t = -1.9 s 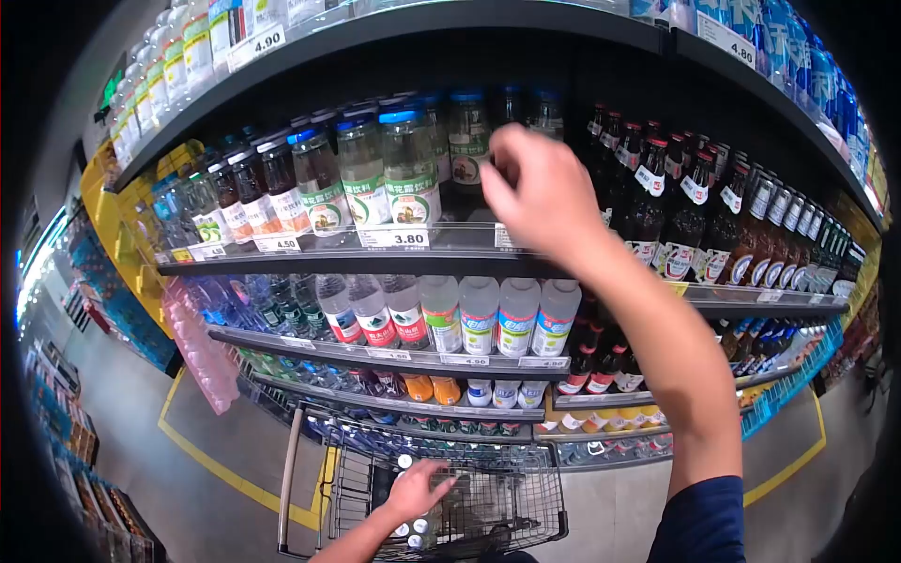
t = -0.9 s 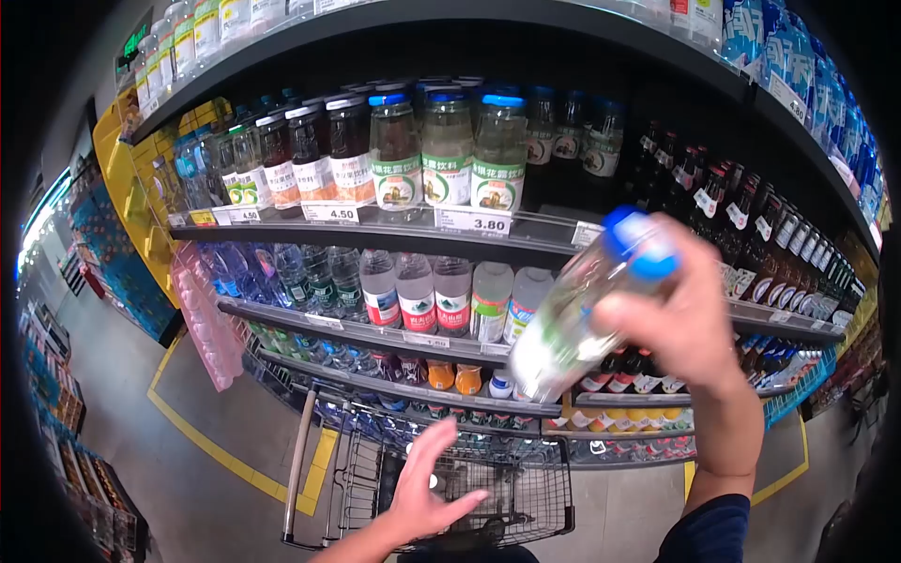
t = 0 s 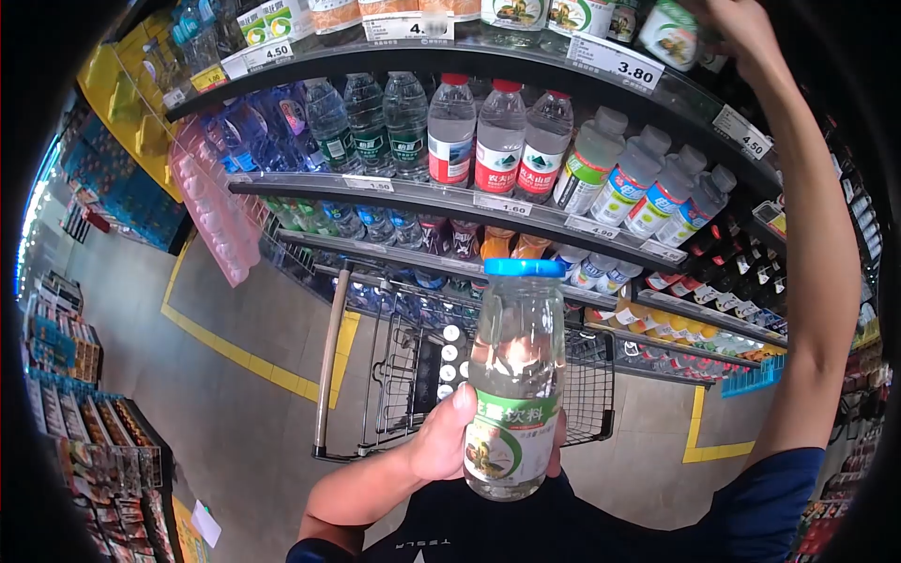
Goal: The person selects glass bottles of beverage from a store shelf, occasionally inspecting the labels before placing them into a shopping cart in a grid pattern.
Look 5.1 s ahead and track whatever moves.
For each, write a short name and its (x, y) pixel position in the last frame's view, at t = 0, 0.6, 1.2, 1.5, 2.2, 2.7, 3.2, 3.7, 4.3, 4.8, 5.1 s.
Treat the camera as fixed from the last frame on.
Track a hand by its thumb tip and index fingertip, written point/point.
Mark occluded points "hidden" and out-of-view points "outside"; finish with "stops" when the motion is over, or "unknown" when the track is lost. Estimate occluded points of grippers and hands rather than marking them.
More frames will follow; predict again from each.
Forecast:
blue-capped glass bottle with green label: (514, 380) (545, 351) (568, 357) (596, 359) (514, 385) (513, 408) (494, 428) (478, 429) (479, 411) stops
blue-capped glass bottle with green label: (724, 185) (701, 341) (647, 388) (650, 397) (609, 373) (538, 387) (520, 391) (502, 384) (472, 347) (472, 333) (470, 338)
left hand: (457, 374)/(556, 356) (471, 326)/(585, 344) (538, 376)/(569, 344) (577, 386)/(584, 342) (524, 411)/(518, 373) (508, 421)/(517, 401) (489, 427)/(501, 426) (480, 431)/(480, 431) stops
right hand: outside (764, 288)/(714, 260) (697, 329)/(643, 327) (705, 335)/(645, 333) (629, 337)/(616, 332) (529, 395)/(539, 384) (514, 401)/(523, 385) (495, 394)/(503, 378) (466, 354)/(474, 338) (466, 340)/(478, 330) (467, 346)/(478, 330)

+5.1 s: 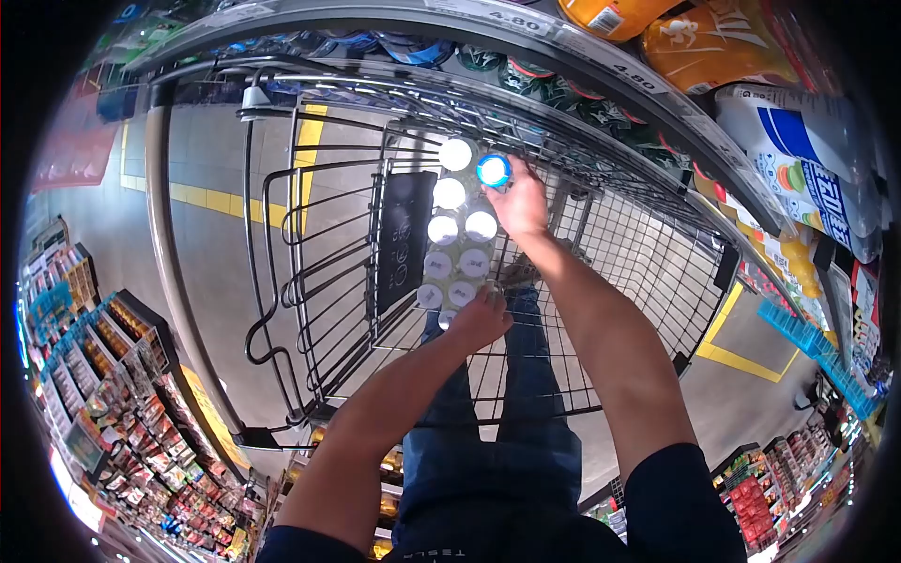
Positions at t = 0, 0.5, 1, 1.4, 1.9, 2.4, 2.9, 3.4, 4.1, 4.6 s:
white-capped glass bottle: (481, 227) (477, 221) (482, 205) stops
white-capped glass bottle: (474, 263) (474, 263) (474, 263) (473, 248) (477, 240) stops
white-capped glass bottle: (462, 294) (462, 294) (462, 294) (462, 294) (462, 294) (462, 291) (471, 274) stops
left hand: (497, 324)/(497, 316) (502, 318)/(497, 310) (500, 318)/(500, 309) (498, 316)/(497, 306) (503, 318)/(499, 310) (519, 336)/(521, 321) (521, 333)/(520, 320) (529, 342)/(528, 331) (549, 347)/(550, 336) (524, 346)/(523, 336)
right hand: (485, 183)/(510, 154) (485, 240)/(483, 204) (502, 239)/(504, 211) (480, 263)/(474, 233) (480, 256)/(481, 226) (476, 311)/(462, 281) (477, 288)/(480, 267) (477, 318)/(466, 314) (467, 328)/(466, 323) (464, 309)/(454, 306)

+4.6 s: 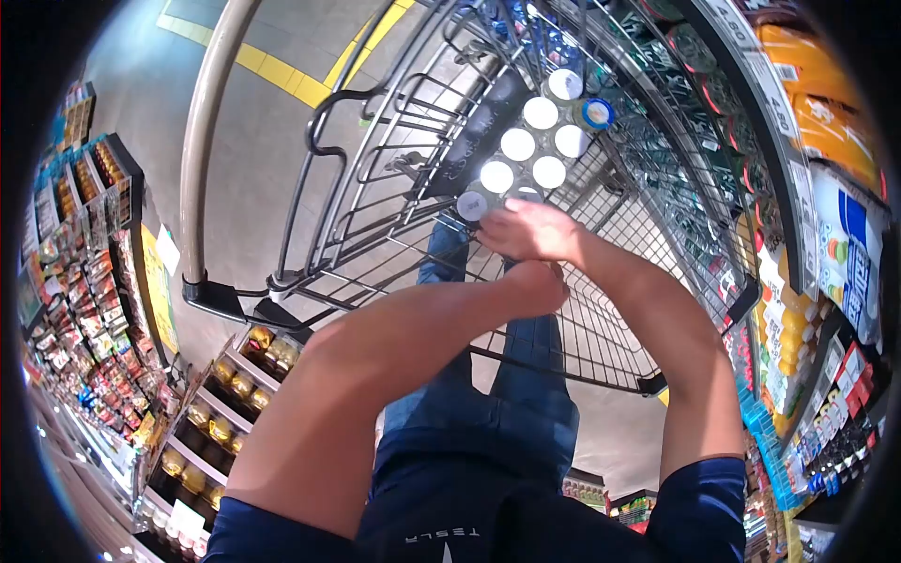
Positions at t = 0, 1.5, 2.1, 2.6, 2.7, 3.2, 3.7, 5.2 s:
left hand: (546, 296)/(547, 286) (491, 222)/(470, 184) (522, 254)/(482, 244) (510, 253)/(480, 240) (503, 256)/(474, 241) (501, 260)/(468, 242) (480, 285)/(458, 242) unknown
right hand: (506, 233)/(496, 227) (503, 264)/(528, 232) (505, 264)/(534, 233) (519, 267)/(538, 245) (516, 264)/(536, 242) (506, 246)/(531, 224) (575, 297)/(590, 283) unknown

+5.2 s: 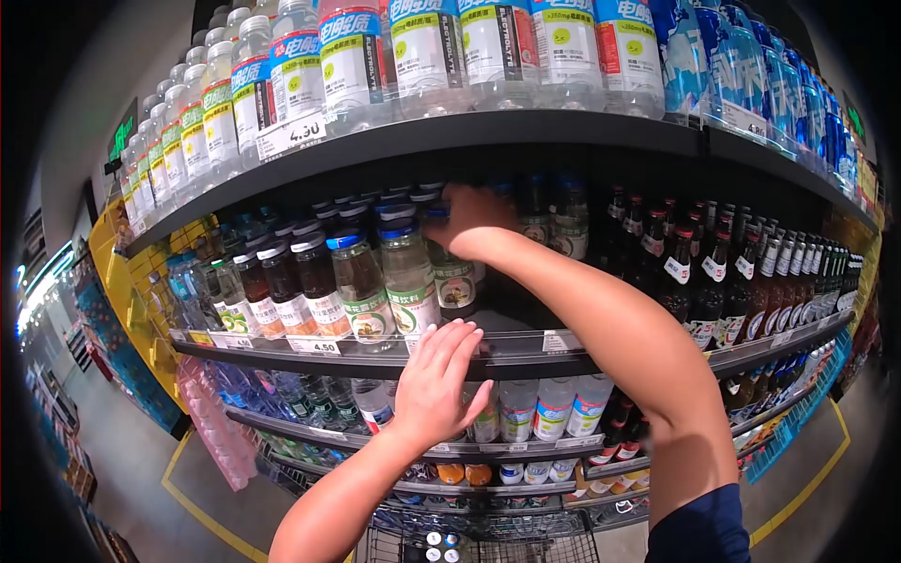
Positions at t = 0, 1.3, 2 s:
blue-capped glass bottle with green label: (450, 263) (537, 262) (537, 262)
blue-capped glass bottle with green label: (410, 279) (487, 268) (457, 258)
right hand: (424, 229)/(450, 204) (457, 243)/(485, 228) (385, 237)/(411, 216)

